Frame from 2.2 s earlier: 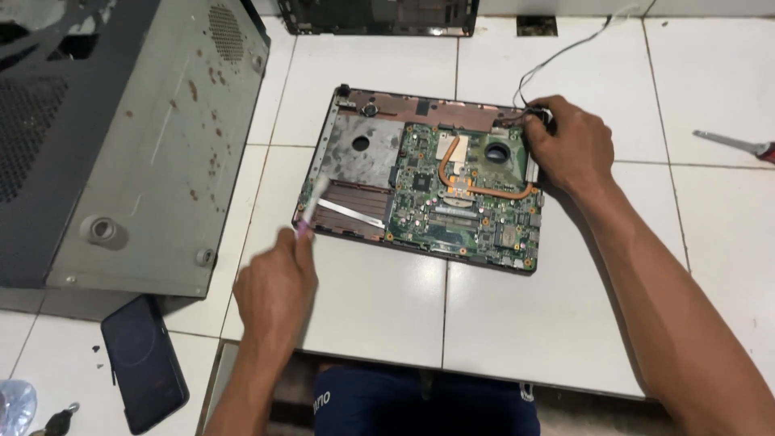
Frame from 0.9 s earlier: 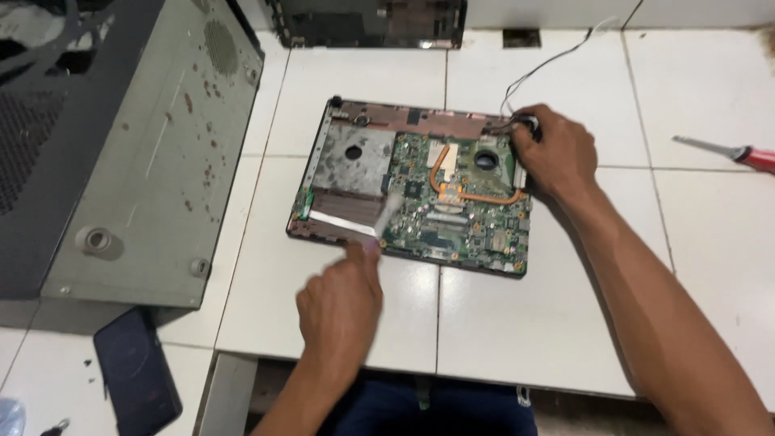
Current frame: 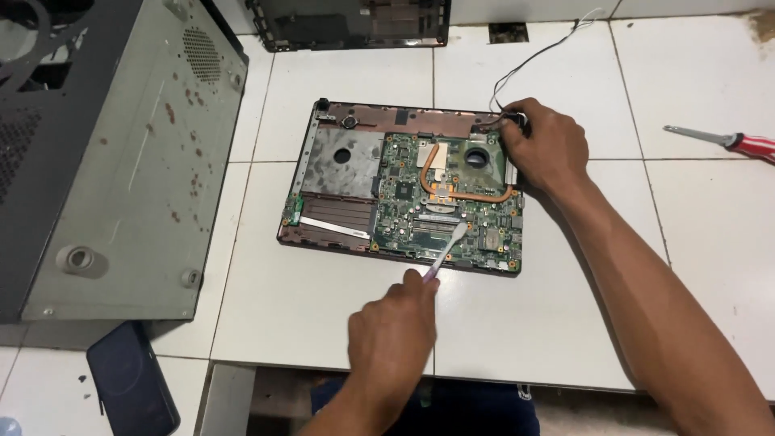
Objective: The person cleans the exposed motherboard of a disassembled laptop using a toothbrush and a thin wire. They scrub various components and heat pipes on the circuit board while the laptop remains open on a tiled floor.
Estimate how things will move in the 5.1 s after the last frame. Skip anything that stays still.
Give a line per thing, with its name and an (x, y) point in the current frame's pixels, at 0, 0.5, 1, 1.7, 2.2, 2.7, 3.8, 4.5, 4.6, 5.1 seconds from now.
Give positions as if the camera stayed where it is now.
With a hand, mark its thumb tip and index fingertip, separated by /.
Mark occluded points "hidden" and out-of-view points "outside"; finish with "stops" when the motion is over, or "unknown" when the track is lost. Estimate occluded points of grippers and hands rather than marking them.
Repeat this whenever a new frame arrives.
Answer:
white and purple toothbrush: (436, 266) (457, 270) (463, 295) (453, 301) (389, 228) (333, 240) (314, 317) (321, 300) (327, 314) (325, 312)
thin black wire: (529, 58) (529, 58) (529, 58) (529, 58) (527, 108) (521, 177) (530, 185) stops
left hand: (435, 286)/(414, 296) (456, 292)/(434, 298) (464, 305)/(439, 328) (450, 319)/(435, 312) (390, 240)/(391, 258) (334, 256)/(333, 262) (322, 343)/(307, 313) (327, 326)/(309, 303) (335, 338)/(314, 316) (305, 337)/(308, 303)
right hand: (509, 123)/(507, 111) (509, 122)/(507, 110) (506, 119)/(509, 110) (503, 124)/(497, 111) (507, 162)/(527, 158) (506, 136)/(526, 160) (524, 130)/(541, 144) stops

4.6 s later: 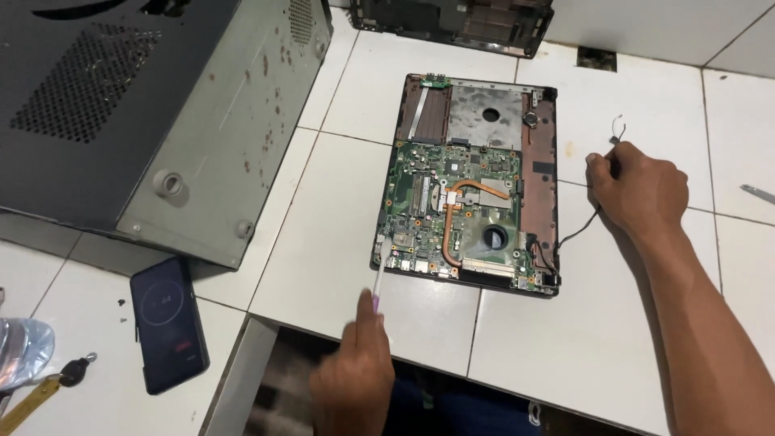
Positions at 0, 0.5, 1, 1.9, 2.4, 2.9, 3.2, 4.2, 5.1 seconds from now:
white and purple toothbrush: (377, 292) (374, 290) (352, 247) (368, 234) (371, 240) (385, 297) (400, 298) (410, 302) (375, 272)
left hand: (379, 316)/(365, 291) (350, 309)/(361, 277) (323, 262)/(349, 243) (345, 239)/(351, 242) (344, 255)/(351, 253) (384, 319)/(366, 327) (399, 324)/(386, 322) (404, 327)/(394, 323) (361, 282)/(354, 278)

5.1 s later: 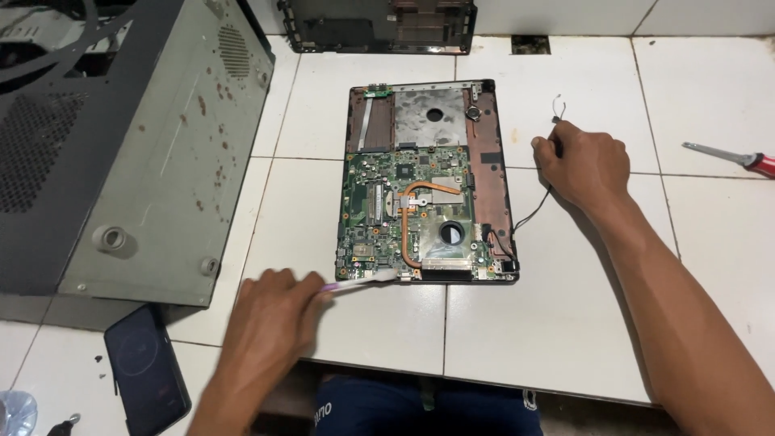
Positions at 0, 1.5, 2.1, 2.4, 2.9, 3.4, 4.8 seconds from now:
white and purple toothbrush: (339, 286) (337, 286) (338, 287) (344, 299) (398, 304) (416, 307) (533, 288)
thin black wire: (547, 194) (474, 122) stops
left hand: (325, 298)/(320, 295) (347, 303)/(333, 322) (338, 310)/(337, 329) (347, 323)/(342, 339) (400, 326)/(391, 340) (414, 329)/(398, 340) (440, 161)/(450, 133)
right hand: (544, 140)/(560, 157) (473, 164)/(462, 128) (474, 163)/(464, 130) (473, 164)/(463, 131) (475, 162)/(465, 128) (475, 160)/(467, 128) (531, 335)/(542, 307)

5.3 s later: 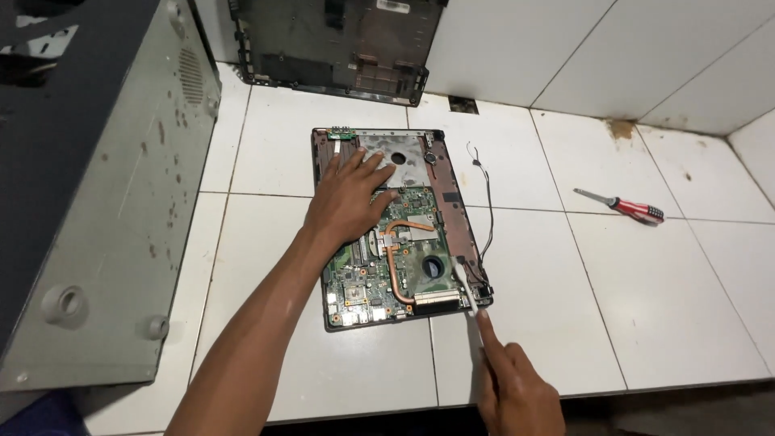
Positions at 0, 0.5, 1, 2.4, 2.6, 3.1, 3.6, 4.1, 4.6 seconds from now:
white and purple toothbrush: (475, 309) (468, 305) (500, 334) (504, 320) (466, 317) (481, 321) (468, 326) (425, 334) (387, 331)
left hand: (396, 192)/(393, 168) (390, 191)/(390, 169) (385, 183)/(384, 163) (354, 178)/(340, 149) stops
right hand: (489, 365)/(487, 314) (484, 359)/(478, 310) (533, 372)/(515, 341) (533, 333)/(518, 316) (494, 332)/(476, 315) (512, 339)/(495, 322) (500, 342)/(481, 324) (444, 348)/(436, 332) (415, 345)/(399, 325)

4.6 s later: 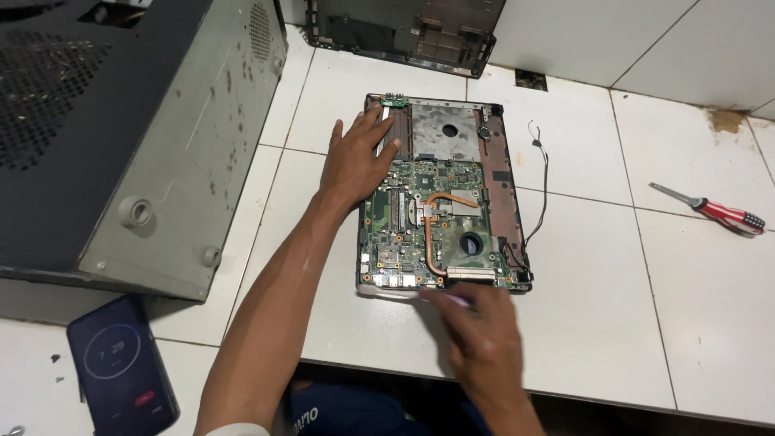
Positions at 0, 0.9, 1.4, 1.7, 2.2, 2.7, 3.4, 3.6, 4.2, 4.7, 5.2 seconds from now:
white and purple toothbrush: (415, 294) (417, 299) (401, 277) (409, 268) (455, 294) (403, 325) (648, 302) (621, 308) (566, 326) (565, 316) (522, 334)
laptop base with exposed motherboard: (441, 193) (441, 193) (441, 193) (441, 193) (441, 193) (473, 233) (538, 221) (536, 221) (477, 250) (472, 237) (472, 237)
left hand: (398, 142)/(392, 116) (394, 140)/(391, 117) (394, 142)/(393, 117) (395, 142)/(393, 118) (390, 140)/(392, 124) (431, 178)/(394, 197) (473, 192)/(463, 189) (475, 212)/(477, 165) (451, 185)/(438, 159) (445, 162)/(443, 157) (443, 160)/(443, 156)
right hand: (442, 313)/(427, 290) (452, 315)/(431, 296) (443, 310)/(414, 276) (444, 302)/(421, 269) (478, 316)/(475, 285) (394, 339)/(420, 297) (649, 347)/(662, 307) (620, 354)/(627, 315) (584, 375)/(582, 336) (579, 362)/(575, 319) (529, 378)/(535, 339)

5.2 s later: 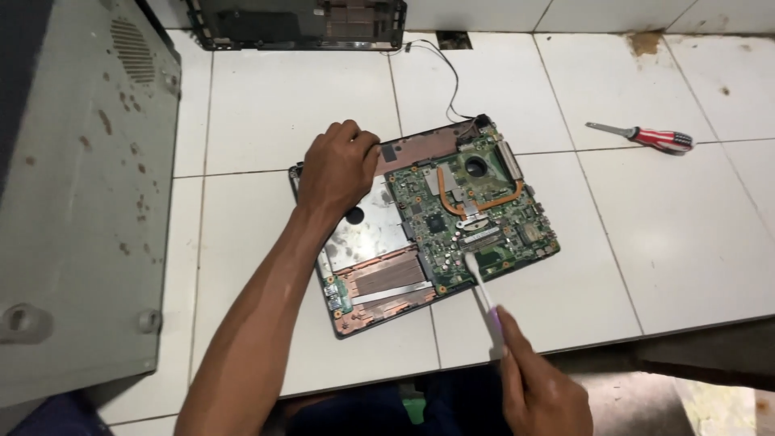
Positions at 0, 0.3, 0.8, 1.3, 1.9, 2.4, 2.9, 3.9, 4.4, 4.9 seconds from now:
white and purple toothbrush: (492, 309) (473, 271) (490, 300) (484, 284) (492, 269) (523, 297) (505, 312) (562, 276) (552, 251) (543, 284)
left hand: (376, 148)/(375, 145) (370, 146)/(370, 146) (361, 142)/(365, 146) (362, 143)/(365, 145) stops
right hand: (507, 351)/(505, 311) (494, 315)/(484, 274) (526, 334)/(504, 295) (516, 329)/(493, 286) (530, 302)/(499, 268) (556, 325)/(525, 291) (539, 344)/(510, 311) (602, 296)/(573, 274) (594, 291)/(560, 251) (569, 329)/(553, 283)

